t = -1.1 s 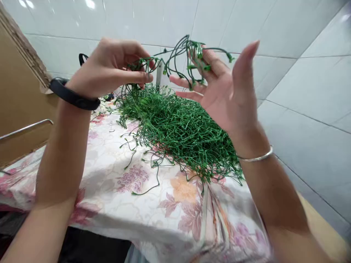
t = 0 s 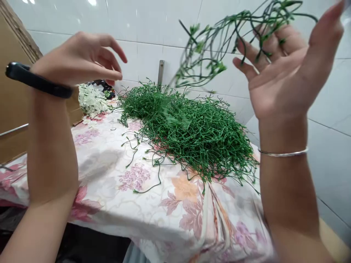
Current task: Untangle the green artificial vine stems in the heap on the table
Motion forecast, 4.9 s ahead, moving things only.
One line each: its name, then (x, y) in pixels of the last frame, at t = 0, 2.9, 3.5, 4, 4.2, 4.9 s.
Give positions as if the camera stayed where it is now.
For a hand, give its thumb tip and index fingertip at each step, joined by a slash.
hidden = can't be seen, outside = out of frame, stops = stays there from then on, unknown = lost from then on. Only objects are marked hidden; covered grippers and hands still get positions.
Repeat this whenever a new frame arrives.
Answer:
green artificial vine sprig: (236, 40) (169, 133) (146, 151) stops
left hand: (125, 78)/(128, 63) (181, 137)/(187, 105) (183, 157)/(179, 154) (181, 157)/(181, 149) (179, 154)/(180, 148) (177, 152)/(181, 147)
right hand: (342, 13)/(274, 26) (192, 131)/(183, 124) (188, 159)/(185, 161) (193, 161)/(187, 148) (195, 154)/(189, 149) (192, 159)/(189, 154)

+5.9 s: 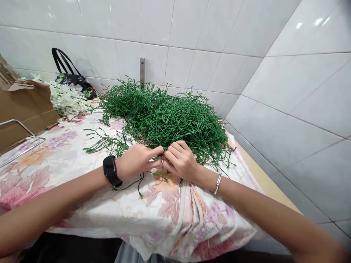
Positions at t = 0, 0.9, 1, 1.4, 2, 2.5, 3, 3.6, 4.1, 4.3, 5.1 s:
left hand: (162, 159)/(156, 157) (160, 159)/(155, 163) (158, 159)/(155, 160) (151, 147)/(153, 138) (154, 149)/(158, 139) (154, 150)/(160, 142) (158, 158)/(162, 147) (159, 155)/(153, 158) (152, 147)/(155, 135) (152, 148)/(157, 133) (159, 158)/(159, 151)
right hand: (163, 157)/(168, 162) (175, 142)/(180, 151) (177, 140)/(181, 147) (180, 139)/(178, 138) (166, 152)/(167, 152) (171, 147)/(172, 147) (167, 151)/(171, 155) (164, 149)/(169, 155) (183, 134)/(185, 137) (184, 135)/(184, 132) (166, 155)/(167, 155)

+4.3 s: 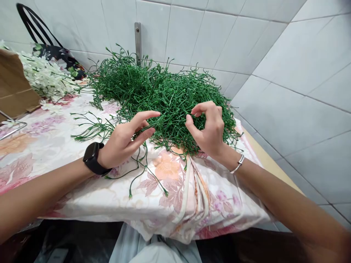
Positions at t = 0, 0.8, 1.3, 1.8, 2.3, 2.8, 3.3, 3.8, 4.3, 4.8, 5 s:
left hand: (152, 132)/(158, 115) (161, 144)/(161, 136) (161, 145)/(153, 145) (162, 142)/(160, 136) (157, 144)/(155, 143) (159, 146)/(153, 148) (161, 145)/(154, 149) (141, 137)/(135, 146) (147, 143)/(155, 135) (153, 148)/(157, 147) (157, 155)/(155, 152)
right hand: (191, 117)/(191, 114) (169, 141)/(170, 141) (166, 141)/(172, 145) (166, 141)/(171, 146) (162, 148)/(168, 149) (160, 147)/(168, 152) (165, 145)/(171, 151) (181, 133)/(185, 140) (177, 135)/(178, 134) (167, 147)/(164, 141) (167, 147)/(164, 144)

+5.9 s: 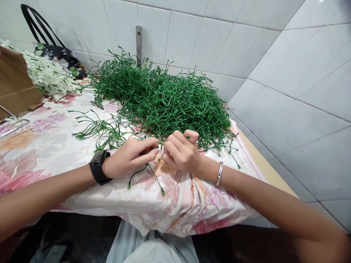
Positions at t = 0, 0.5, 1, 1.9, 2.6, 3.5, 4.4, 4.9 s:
green artificial vine sprig: (120, 139) (119, 138) (121, 138) (118, 138) (68, 90) (24, 7) (64, 17) (113, 115)
left hand: (156, 152)/(152, 156) (156, 150)/(157, 143) (158, 163)/(156, 150) (144, 130)/(140, 134) (12, 25)/(37, 44) (191, 36)/(174, 59) (133, 30)/(129, 43) (150, 98)/(148, 100)
right hand: (169, 142)/(173, 147) (173, 134)/(172, 131) (168, 153)/(161, 148) (163, 170)/(152, 157) (136, 126)/(129, 118) (128, 121)/(117, 121) (159, 134)/(147, 128) (162, 143)/(150, 135)

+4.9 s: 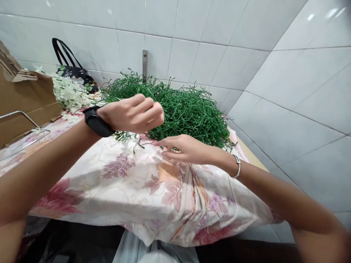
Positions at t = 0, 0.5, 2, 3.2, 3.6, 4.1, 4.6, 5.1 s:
green artificial vine sprig: (125, 128) (93, 75) (127, 140) stops
left hand: (156, 114)/(153, 115) (143, 91)/(143, 89) (165, 148)/(158, 150) (161, 149)/(159, 126) (166, 152)/(164, 134) (160, 141)/(157, 137) (163, 147)/(162, 143) (163, 147)/(157, 146)
right hand: (166, 152)/(154, 144) (188, 113)/(178, 100) (171, 145)/(175, 151) (171, 146)/(168, 143) (165, 151)/(164, 150) (173, 141)/(173, 138) (165, 149)/(165, 143) (165, 149)/(167, 147)

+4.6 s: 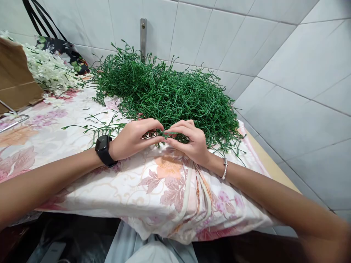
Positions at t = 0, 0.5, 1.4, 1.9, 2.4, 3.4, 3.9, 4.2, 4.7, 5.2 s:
left hand: (164, 138)/(163, 133) (163, 137)/(157, 137) (160, 137)/(147, 145) (144, 119)/(145, 126) (149, 126)/(151, 118) (163, 139)/(162, 132) (165, 138)/(161, 134) (164, 138)/(161, 134) (164, 139)/(162, 134) (161, 142)/(162, 139)
right hand: (167, 140)/(166, 133) (167, 140)/(168, 138) (181, 126)/(185, 135) (176, 126)/(181, 126) (171, 137)/(168, 134) (168, 138)/(169, 138) (168, 139)/(169, 137) (166, 141)/(165, 138) stops

